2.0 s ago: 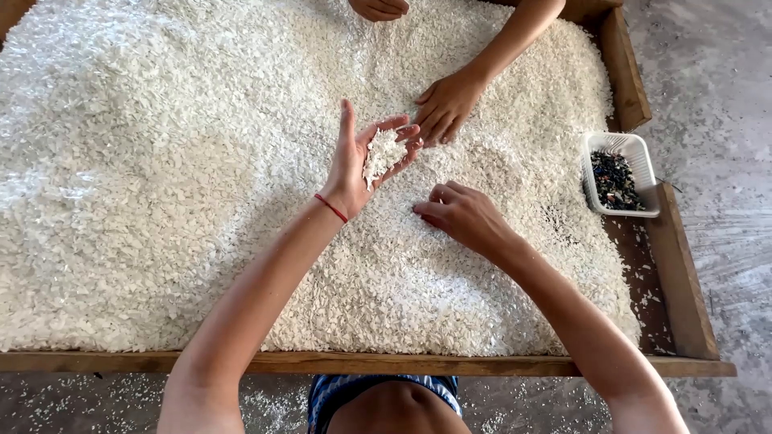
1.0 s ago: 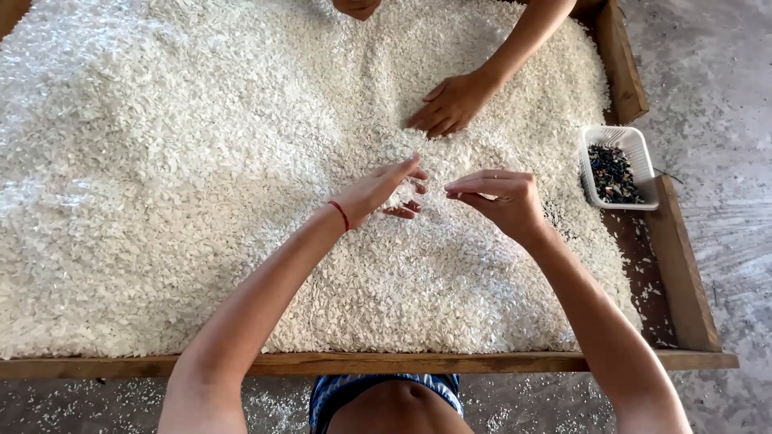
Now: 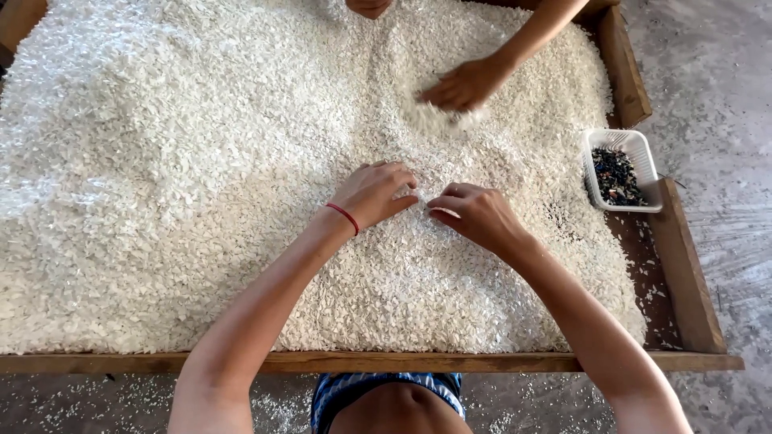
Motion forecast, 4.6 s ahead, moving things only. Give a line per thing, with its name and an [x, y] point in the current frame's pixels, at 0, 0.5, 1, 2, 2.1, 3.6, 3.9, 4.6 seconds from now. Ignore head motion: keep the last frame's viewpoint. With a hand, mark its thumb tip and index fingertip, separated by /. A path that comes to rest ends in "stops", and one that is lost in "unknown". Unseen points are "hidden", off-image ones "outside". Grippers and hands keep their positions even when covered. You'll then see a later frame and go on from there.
left hand: [413, 200]/[413, 194] [409, 206]/[411, 196] [403, 207]/[404, 199] [397, 202]/[398, 202] [400, 209]/[399, 207] [390, 169]/[398, 181] [406, 147]/[420, 178] [410, 179]/[400, 185]
right hand: [436, 215]/[433, 210] [425, 217]/[425, 209] [437, 212]/[435, 205] [448, 193]/[445, 201] [444, 197]/[441, 199] [474, 215]/[459, 228] [474, 252]/[462, 257] [468, 214]/[462, 209]

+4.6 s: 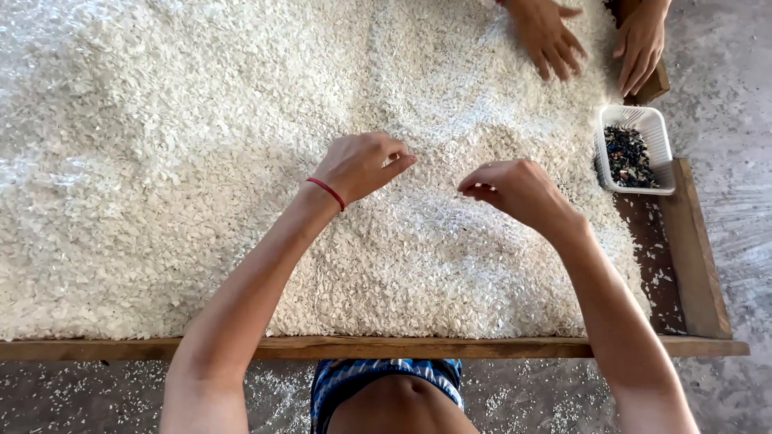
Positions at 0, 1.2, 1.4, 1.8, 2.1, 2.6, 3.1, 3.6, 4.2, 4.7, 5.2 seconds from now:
left hand: [410, 160]/[401, 166] [402, 168]/[392, 172] [401, 167]/[392, 172] [403, 171]/[394, 175] [405, 173]/[397, 176] [408, 176]/[397, 178] [406, 178]/[394, 180] [405, 177]/[395, 177] [405, 178]/[396, 177] [408, 180]/[397, 178] [414, 179]/[404, 181]
right hand: [472, 197]/[465, 192] [466, 239]/[454, 228] [467, 233]/[456, 227] [474, 216]/[467, 219] [475, 214]/[470, 216] [477, 202]/[471, 197] [469, 220]/[466, 214] [480, 211]/[475, 209] [486, 205]/[479, 208] [466, 219]/[463, 211] [473, 205]/[470, 204]

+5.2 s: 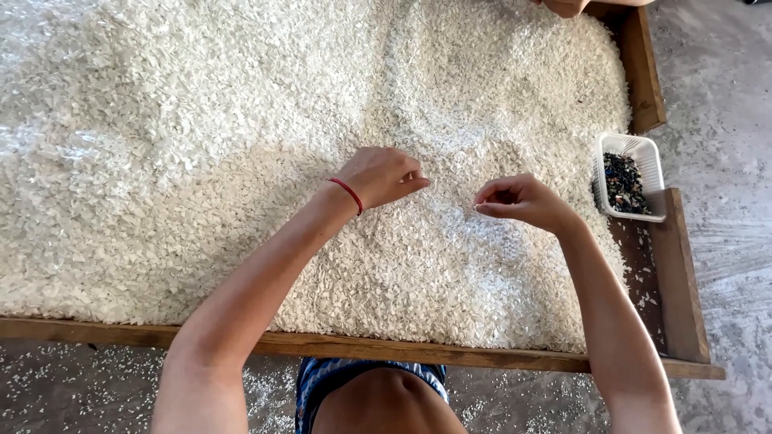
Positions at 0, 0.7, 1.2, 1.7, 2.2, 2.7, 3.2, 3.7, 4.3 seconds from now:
left hand: [423, 184]/[412, 186] [443, 149]/[468, 172] [461, 178]/[466, 187] [437, 154]/[477, 188] [427, 158]/[478, 192] [441, 138]/[469, 148] [473, 268]/[468, 223] [429, 210]/[447, 214] [442, 166]/[415, 135]
right hand: [479, 215]/[476, 213] [486, 203]/[488, 200] [468, 222]/[473, 215] [477, 205]/[477, 203] [489, 196]/[477, 200] [668, 179]/[683, 148] [449, 193]/[440, 167] [519, 165]/[501, 152] [493, 162]/[515, 137]

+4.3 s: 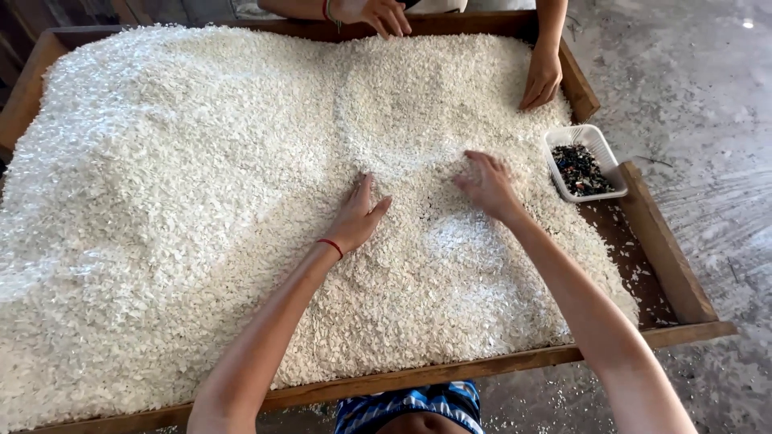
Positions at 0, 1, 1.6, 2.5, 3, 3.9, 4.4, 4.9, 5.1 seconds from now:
handful of white plastic flakes: hidden [391, 198] [357, 186] [354, 184] hidden hidden hidden hidden hidden
handful of white plastic flakes: hidden [441, 191] [460, 180] [447, 194] hidden hidden hidden hidden hidden
left hand: [394, 198]/[370, 177] [389, 201]/[385, 195] [342, 177]/[350, 177] [335, 154]/[357, 157] [368, 173]/[369, 171] [357, 202]/[357, 204] [373, 216]/[366, 215] [378, 197]/[382, 206] [386, 193]/[391, 204]
right hand: [449, 181]/[463, 155] [432, 200]/[420, 181] [451, 169]/[437, 161] [469, 151]/[439, 162] [452, 185]/[444, 181] [440, 201]/[439, 192] [437, 202]/[438, 194] [434, 205]/[434, 197] [427, 206]/[429, 201]

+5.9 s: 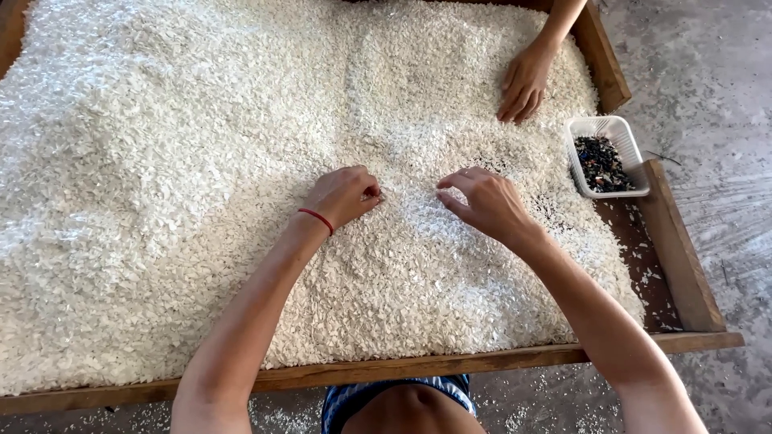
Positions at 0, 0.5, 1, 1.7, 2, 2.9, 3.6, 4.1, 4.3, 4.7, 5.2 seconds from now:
left hand: [375, 202]/[372, 202] [389, 181]/[396, 181] [384, 188]/[385, 181] [389, 214]/[384, 213] [390, 201]/[384, 202] [389, 190]/[390, 187] [414, 215]/[416, 186] [385, 200]/[381, 190] [380, 191]/[374, 184] [372, 169]/[364, 170] [368, 190]/[364, 189]
right hand: [439, 197]/[443, 190] [437, 199]/[439, 193] [430, 205]/[427, 200] [430, 206]/[431, 201] [430, 205]/[430, 200] [429, 209]/[430, 202] [377, 305]/[377, 235] [392, 277]/[376, 255] [431, 213]/[422, 174] [471, 178]/[488, 149] [453, 198]/[461, 169]

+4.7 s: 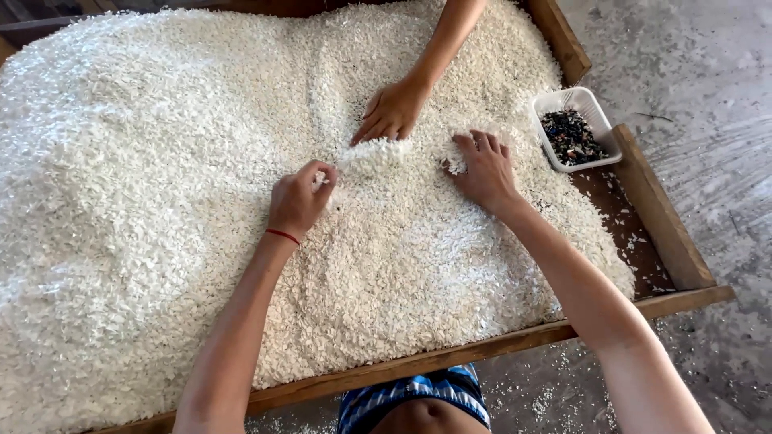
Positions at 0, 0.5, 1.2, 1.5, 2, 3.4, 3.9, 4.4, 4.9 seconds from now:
small black plastic flake: hidden hidden hidden hidden hidden [432, 228] [432, 228] [430, 233] [458, 189]
left hand: [340, 177]/[334, 179] [339, 198]/[336, 198] [337, 208]/[336, 209] [343, 189]/[347, 182] [379, 197]/[386, 168] [395, 203]/[398, 183] [389, 191]/[391, 170] [398, 207]/[401, 199] [395, 206]/[398, 199]
right hand: [442, 170]/[454, 139] [428, 193]/[431, 163] [427, 190]/[431, 162] [427, 193]/[431, 162] [399, 198]/[395, 186] [403, 206]/[400, 199] [415, 191]/[402, 181] [432, 237]/[428, 227] [466, 194]/[455, 183]

